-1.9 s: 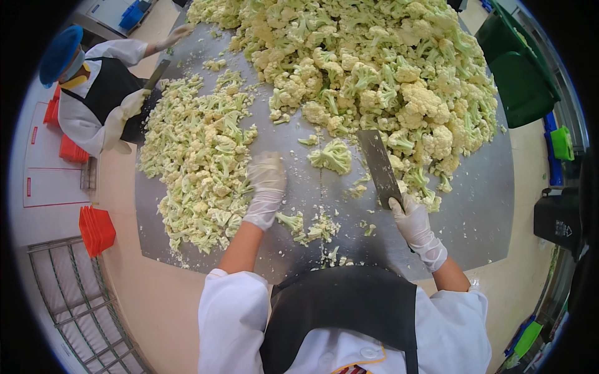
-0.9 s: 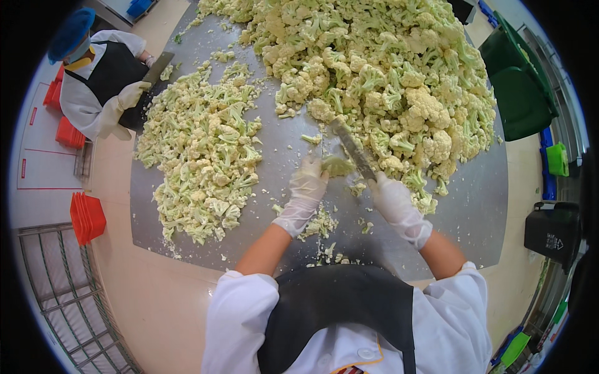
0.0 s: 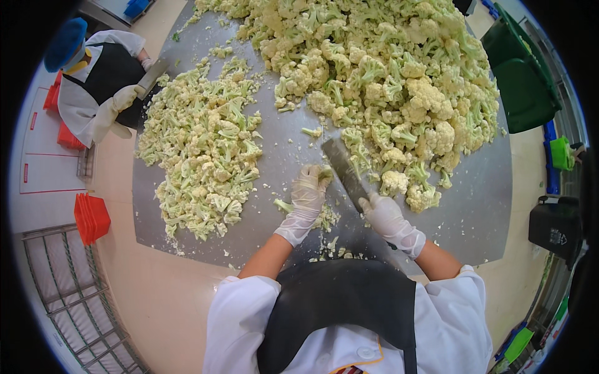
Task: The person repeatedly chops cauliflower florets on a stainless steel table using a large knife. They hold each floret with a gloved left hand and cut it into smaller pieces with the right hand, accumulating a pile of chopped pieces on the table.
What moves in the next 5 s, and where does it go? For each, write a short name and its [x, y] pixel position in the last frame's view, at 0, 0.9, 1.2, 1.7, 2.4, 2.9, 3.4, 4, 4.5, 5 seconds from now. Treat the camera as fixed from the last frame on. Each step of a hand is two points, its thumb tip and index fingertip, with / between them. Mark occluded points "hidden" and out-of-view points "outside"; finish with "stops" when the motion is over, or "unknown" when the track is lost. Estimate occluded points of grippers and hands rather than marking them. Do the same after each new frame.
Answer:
large cleaver knife: [345, 174] [376, 150] [372, 156] [363, 160] [381, 149] [395, 152] [371, 154] [335, 170] [330, 143] [376, 147]
small cauliflower floret: [353, 138] [353, 138] [349, 144] [346, 152] hidden hidden hidden hidden hidden hidden
round cauliflower floret: [318, 103] [318, 103] [318, 103] [318, 103] [318, 103] [318, 103] [316, 124] [319, 168] [317, 154] hidden
left hand: [329, 179]/[324, 165] [319, 141]/[320, 127] [345, 152]/[347, 143] [340, 154]/[340, 156] [373, 167]/[367, 137] [264, 134]/[256, 123] [319, 132]/[312, 116] [315, 173]/[311, 169] [332, 172]/[323, 149] [271, 97]/[254, 80]
right hand: [362, 199]/[369, 199] [388, 181]/[395, 180] [386, 189]/[395, 189] [385, 194]/[392, 195] [387, 174]/[390, 178] [401, 183]/[400, 184] [384, 186]/[391, 188] [362, 200]/[369, 200] [352, 172]/[358, 172] [385, 178]/[391, 181]

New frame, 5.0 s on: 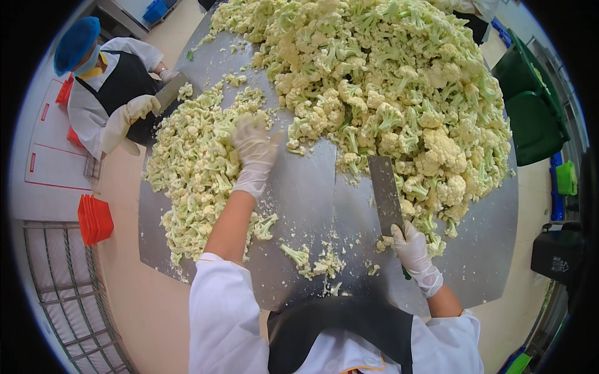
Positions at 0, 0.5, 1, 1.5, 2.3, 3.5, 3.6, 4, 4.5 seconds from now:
large cleaver knife: [386, 194] [375, 204] [335, 226] [326, 205] [345, 206] [360, 193] [368, 198] [382, 201] [370, 189]
pale cauliflower floret: hidden [332, 199] [310, 212] [308, 223] hidden hidden hidden hidden hidden
left hand: [283, 134]/[267, 114] [337, 207]/[323, 180] [315, 225]/[308, 211] [312, 227]/[307, 215] [278, 214]/[265, 206] [335, 209]/[333, 184] [301, 183]/[297, 160] [280, 85]/[260, 77] [330, 56]/[304, 40]
right hand: [392, 227]/[398, 229] [386, 235]/[392, 235] [361, 253]/[369, 252] [349, 230]/[356, 229] [358, 234]/[366, 234] [371, 224]/[377, 228] [378, 228]/[384, 231] [388, 233]/[391, 240] [378, 217]/[380, 227]

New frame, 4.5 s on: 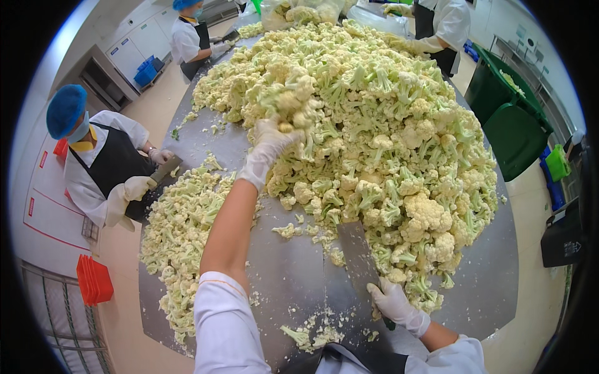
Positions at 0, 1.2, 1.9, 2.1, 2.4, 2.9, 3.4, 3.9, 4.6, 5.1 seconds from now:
large cleaver knife: [359, 262] [340, 291] [320, 284] [329, 294] [316, 284] [330, 300] [298, 270] [312, 294] [304, 302] [275, 291]
large branching cauliflower floret: hidden [295, 293] [311, 291] [310, 292] [311, 296] [305, 294] [300, 292] [299, 293] [293, 304] [282, 308]
left hand: [305, 134]/[279, 118] [289, 288]/[279, 288] [308, 302]/[295, 286] [304, 301]/[295, 287] [316, 304]/[301, 293] [309, 299]/[294, 291] [300, 299]/[292, 291] [301, 301]/[298, 292] [293, 311]/[286, 304] [283, 310]/[278, 310]
right hand: [370, 287]/[374, 295] [361, 317]/[369, 315] [349, 306]/[358, 302] [357, 316]/[366, 313] [341, 304]/[351, 301] [358, 322]/[367, 316] [322, 287]/[331, 282] [338, 311]/[346, 305] [333, 317]/[342, 311] [304, 306]/[313, 300]

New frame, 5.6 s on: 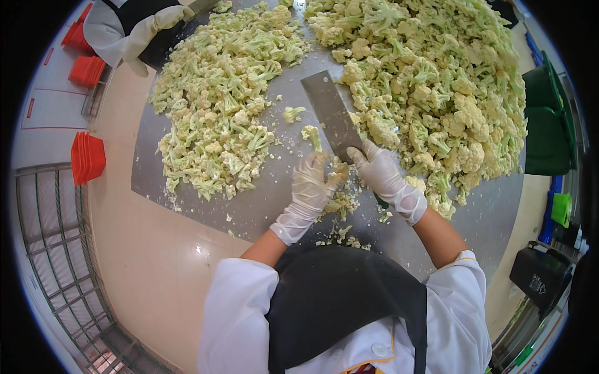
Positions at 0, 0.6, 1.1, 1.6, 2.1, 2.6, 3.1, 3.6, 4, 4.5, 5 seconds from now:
large cleaver knife: [332, 114] [361, 146] [374, 142] [368, 136] [339, 149] [356, 146] [412, 161] [365, 171] [345, 174] [340, 179] [380, 150]
yellowish cauliflower floret: [348, 120] [348, 120] [348, 120] [343, 128] [323, 147] [298, 122] stops
small greenish cauliflower floret: hidden hidden hidden hidden hidden hidden [370, 165] [325, 167] [328, 169] [332, 165] hidden
left hand: [334, 168]/[324, 152] [326, 150]/[325, 139] [315, 147]/[316, 135] [340, 137]/[334, 124] [317, 153]/[313, 144] [338, 201]/[338, 176] [364, 172]/[365, 151] [329, 177]/[319, 147] [326, 171]/[324, 167] [324, 172]/[324, 166] [357, 174]/[365, 153]
right hand: [351, 151]/[356, 142] [376, 178]/[383, 178] [387, 178]/[392, 180] [381, 171]/[387, 171] [364, 183]/[372, 183] [372, 180]/[380, 181] [414, 195]/[416, 192] [381, 204]/[388, 205] [369, 209]/[378, 210] [373, 209]/[373, 207] [391, 187]/[398, 188]

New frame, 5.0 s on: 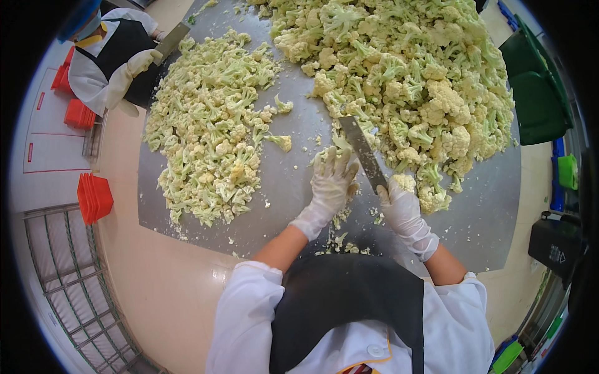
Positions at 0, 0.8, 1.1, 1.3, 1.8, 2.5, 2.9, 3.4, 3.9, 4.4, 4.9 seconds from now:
large cleaver knife: [363, 154] [388, 159] [352, 167] [343, 177] [326, 164] [315, 162] [322, 178] [313, 172] [366, 155] [348, 167] [385, 145]
large pale cauliflower floret: [354, 136] [342, 140] [313, 169] [313, 174] [308, 169] [303, 168] [292, 176] [296, 175] hidden hidden hidden
green-stemmed cauliflower piece: hidden hidden hidden hidden hidden hidden hidden hidden [338, 139] [331, 165] hidden
left hand: [347, 181]/[351, 160] [341, 158]/[330, 135] [306, 182]/[311, 159] [313, 189]/[304, 168] [312, 178]/[300, 166] [304, 173]/[300, 168] [300, 174]/[293, 172] [300, 177]/[297, 168] [337, 148]/[326, 132] [338, 170]/[326, 160] [360, 176]/[359, 152]
right hand: [379, 188]/[387, 188] [398, 193]/[402, 188] [375, 197]/[385, 198] [371, 201]/[380, 200] [352, 187]/[359, 185] [340, 191]/[349, 189] [352, 199]/[361, 198] [342, 193]/[348, 190] [382, 186]/[389, 187] [363, 191]/[372, 191] [392, 177]/[400, 178]

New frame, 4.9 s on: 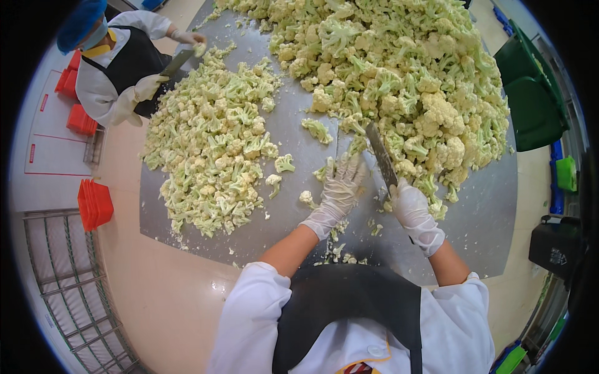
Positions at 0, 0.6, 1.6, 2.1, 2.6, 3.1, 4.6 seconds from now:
large cleaver knife: [382, 158] [350, 172] [311, 160] [340, 145] [334, 147] [331, 142] [336, 195]
small cauliflower piece: [358, 146] [309, 163] [292, 158] hidden hidden hidden hidden
long cauliflower piece: [316, 130] [316, 130] [316, 130] [316, 130] [310, 137] [279, 130] hidden
left hand: [357, 188]/[357, 165] [308, 167]/[305, 150] [304, 167]/[301, 160] [285, 139]/[285, 129] [319, 141]/[312, 136] [298, 139]/[290, 126] [311, 201]/[307, 192]
right hand: [389, 189]/[397, 190] [370, 202]/[379, 202] [338, 183]/[343, 182] [353, 175]/[362, 177] [356, 176]/[364, 178] [351, 167]/[359, 168] [359, 222]/[368, 221]

